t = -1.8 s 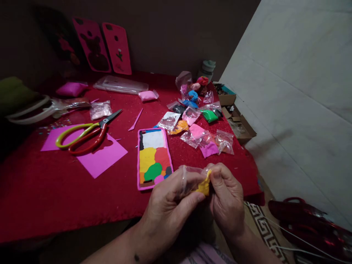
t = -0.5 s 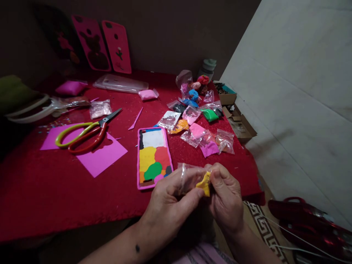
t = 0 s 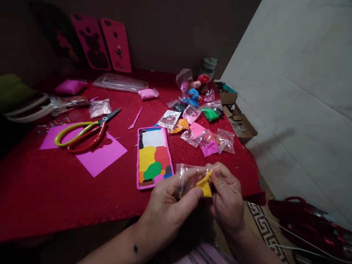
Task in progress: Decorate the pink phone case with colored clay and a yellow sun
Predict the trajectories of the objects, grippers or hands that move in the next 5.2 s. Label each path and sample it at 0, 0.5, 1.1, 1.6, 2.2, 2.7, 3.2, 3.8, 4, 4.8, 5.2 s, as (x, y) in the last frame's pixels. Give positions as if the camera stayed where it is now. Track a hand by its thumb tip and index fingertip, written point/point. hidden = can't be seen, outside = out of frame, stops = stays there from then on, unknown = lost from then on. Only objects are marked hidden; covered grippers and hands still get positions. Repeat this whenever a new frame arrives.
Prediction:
small clear zip bag of yellow clay: (197, 180) (197, 182) (196, 183) (198, 187) (199, 181) (196, 180) (196, 181) (195, 181) (195, 182) (189, 181) (186, 176)
left hand: (203, 188)/(211, 175) (199, 188)/(212, 180) (199, 189)/(214, 181) (199, 197)/(219, 191) (204, 195)/(212, 182) (207, 196)/(204, 196) (215, 199)/(208, 202) (209, 197)/(205, 192) (207, 196)/(205, 205) (197, 195)/(195, 200) (197, 185)/(192, 195)
right hand: (213, 168)/(212, 185) (214, 169)/(212, 187) (217, 167)/(210, 180) (201, 169)/(203, 180) (201, 161)/(204, 173) (197, 161)/(202, 173) (198, 165)/(202, 176) (198, 166)/(200, 176) (197, 168)/(200, 178) (194, 171)/(194, 179) (196, 172)/(197, 177)

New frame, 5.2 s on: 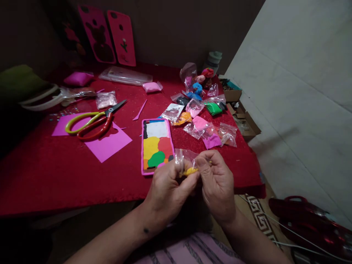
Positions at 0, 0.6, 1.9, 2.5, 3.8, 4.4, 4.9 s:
small clear zip bag of yellow clay: (188, 164) (192, 166) (191, 169) (190, 172) (189, 161) (210, 140) (221, 116)
small piece of yellow clay: hidden hidden hidden (184, 175) (157, 152) (146, 148) (164, 96)
left hand: (198, 171)/(193, 181) (195, 181)/(191, 178) (190, 178)/(194, 182) (189, 182)/(190, 189) (167, 153)/(165, 160) (144, 128)/(149, 147) (165, 103)/(170, 109)
right hand: (197, 159)/(198, 165) (201, 161)/(201, 166) (187, 169)/(197, 162) (184, 177)/(195, 168) (200, 163)/(201, 160) (213, 148)/(220, 145) (223, 122)/(216, 115)

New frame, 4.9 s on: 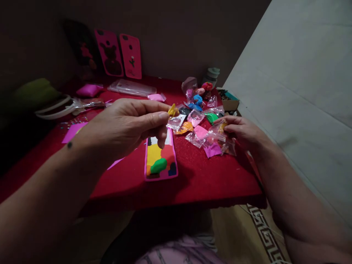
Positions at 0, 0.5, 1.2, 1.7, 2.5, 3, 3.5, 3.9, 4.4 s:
small clear zip bag of yellow clay: (221, 127) (226, 138) stops
small piece of yellow clay: (173, 111) (171, 116) (181, 119) (186, 122) (189, 120) (191, 118) (192, 117) (189, 116) (188, 118)
left hand: (173, 117)/(177, 122) (173, 117)/(166, 127) (169, 125)/(172, 120) (158, 117)/(160, 116) (156, 114)/(156, 112) (150, 110)/(151, 107) (149, 109)/(149, 107) stops
right hand: (223, 131)/(216, 125) (211, 118)/(200, 115) (174, 128)/(165, 115) (183, 117)/(178, 115) (187, 115)/(185, 119) (189, 114)/(189, 116) (191, 110)/(190, 115) (189, 114)/(187, 111) (189, 115)/(187, 116)

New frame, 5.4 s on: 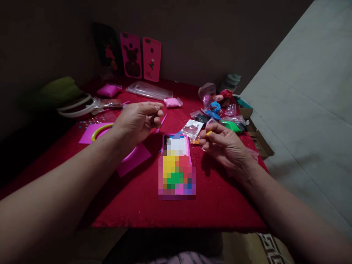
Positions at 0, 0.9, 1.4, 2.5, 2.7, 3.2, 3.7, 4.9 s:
small piece of yellow clay: (209, 133) (218, 132) (207, 131) (206, 138) (204, 135) (204, 140) (205, 138) (203, 142)
right hand: (209, 134)/(208, 129) (227, 120)/(213, 136) (208, 130)/(201, 127) (203, 143)/(205, 136) (206, 137)/(202, 132) (203, 143)/(203, 134) (204, 142)/(204, 134) (203, 146)/(201, 138)

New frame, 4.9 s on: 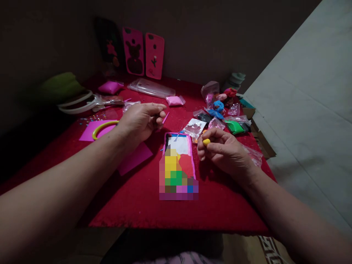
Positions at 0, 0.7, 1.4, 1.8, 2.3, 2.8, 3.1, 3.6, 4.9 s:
small piece of yellow clay: (206, 142) (213, 138) (207, 139) (212, 137) (208, 140) (208, 141) (205, 142) (201, 145) (202, 142)
left hand: (164, 111)/(165, 108) (164, 111)/(164, 109) (165, 112)/(164, 109) (164, 112)/(165, 108) (165, 112)/(166, 109) (170, 111)/(161, 114) (169, 113)/(163, 116) (162, 106)/(161, 111) (164, 105)/(159, 111)
right hand: (206, 146)/(205, 138) (217, 129)/(209, 145) (206, 143)/(203, 132) (215, 133)/(210, 140) (207, 143)/(205, 136) (206, 147)/(206, 137) (205, 142)/(198, 141) (197, 148)/(195, 144) (201, 138)/(199, 147)

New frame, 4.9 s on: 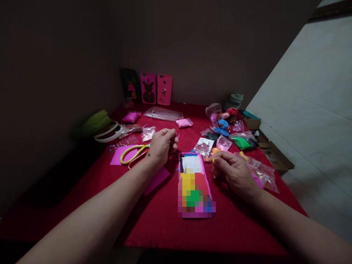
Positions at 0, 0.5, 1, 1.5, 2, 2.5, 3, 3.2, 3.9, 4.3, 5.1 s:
right hand: (213, 157)/(212, 165) (209, 164)/(206, 160) (208, 166)/(205, 158) (212, 162)/(208, 162) (208, 168)/(213, 164) (212, 161)/(205, 153) (207, 169)/(213, 165) (210, 165)/(215, 170) (211, 162)/(204, 157) (207, 167)/(209, 162) (209, 167)/(211, 158)

